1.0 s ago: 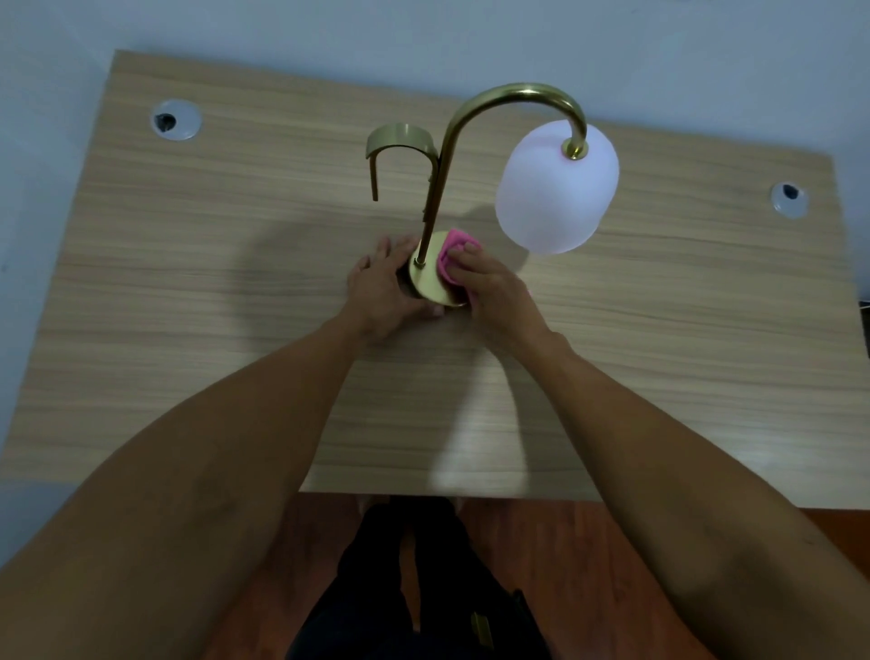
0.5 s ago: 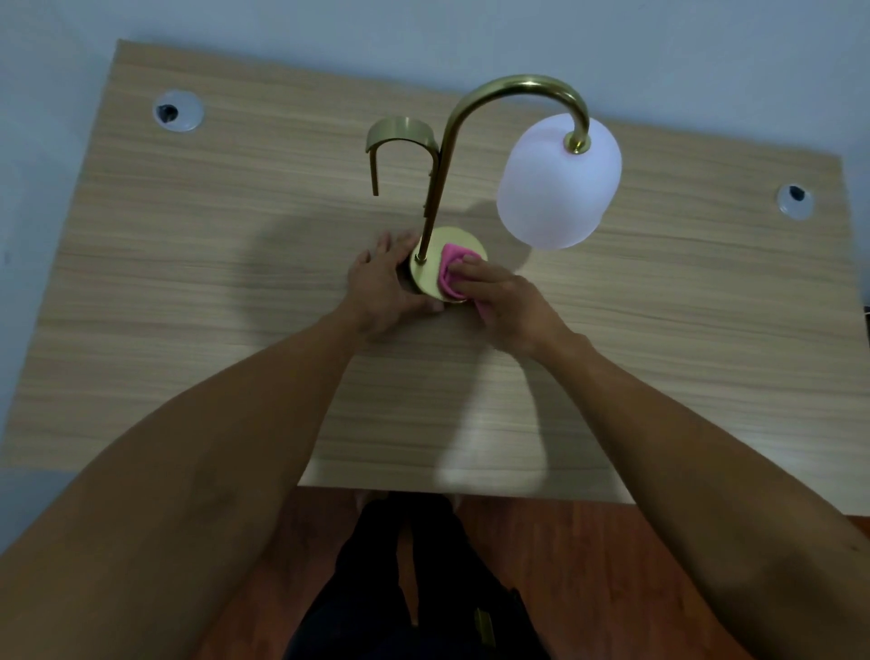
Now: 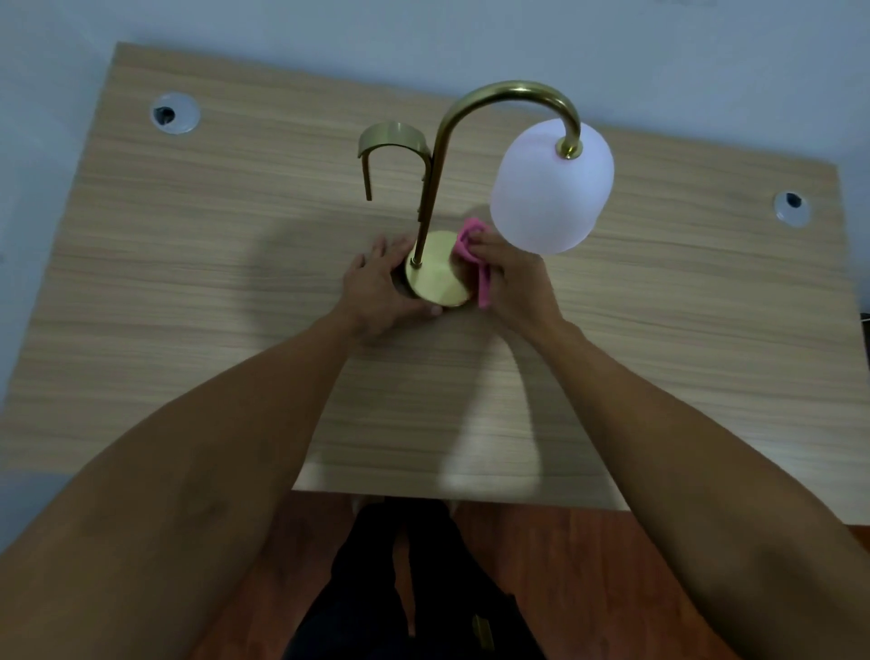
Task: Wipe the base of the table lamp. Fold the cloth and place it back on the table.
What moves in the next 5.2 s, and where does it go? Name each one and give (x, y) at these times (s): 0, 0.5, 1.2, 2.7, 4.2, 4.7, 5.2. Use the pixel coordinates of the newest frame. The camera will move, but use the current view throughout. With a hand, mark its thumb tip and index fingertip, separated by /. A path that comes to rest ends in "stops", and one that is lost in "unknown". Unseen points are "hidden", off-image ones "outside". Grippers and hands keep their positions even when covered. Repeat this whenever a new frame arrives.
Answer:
pink cloth: (474, 256) (448, 278) (445, 239) (504, 266) (394, 374) (456, 358) (617, 410)
left hand: (438, 309)/(409, 232) (441, 307)/(413, 235) (441, 309)/(410, 237) (413, 291)/(421, 241) (364, 269)/(369, 252) (431, 354)/(427, 358) (581, 368)/(589, 381)
right hand: (485, 261)/(472, 245) (455, 311)/(442, 284) (451, 269)/(437, 257) (511, 272)/(505, 268) (419, 341)/(387, 335) (501, 341)/(490, 335) (666, 379)/(653, 361)

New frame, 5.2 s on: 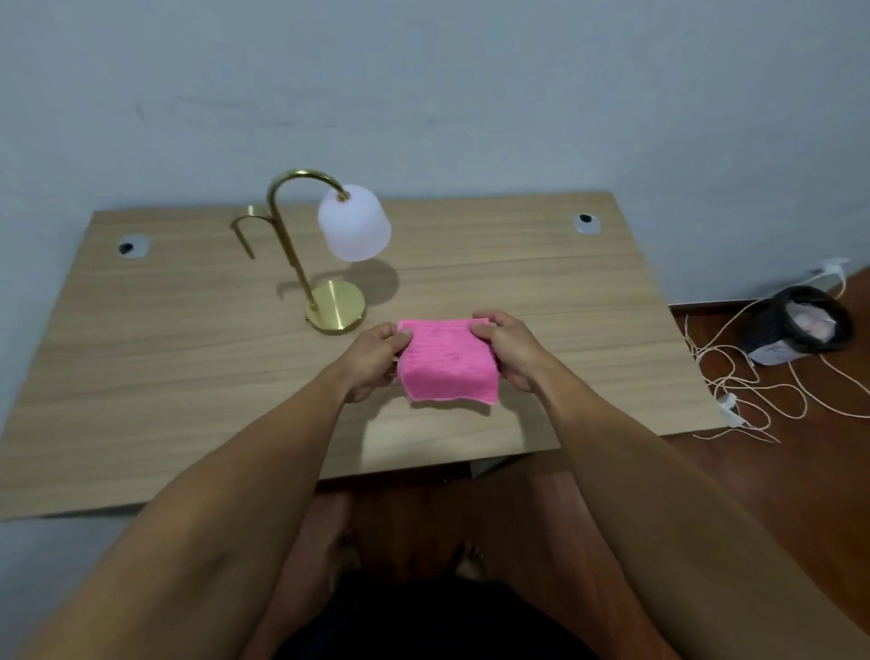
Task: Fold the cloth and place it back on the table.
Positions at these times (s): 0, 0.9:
pink cloth: (447, 361) (530, 372)
left hand: (409, 334)/(417, 342) (513, 356)/(494, 359)
right hand: (473, 331)/(467, 324) (564, 350)/(558, 348)

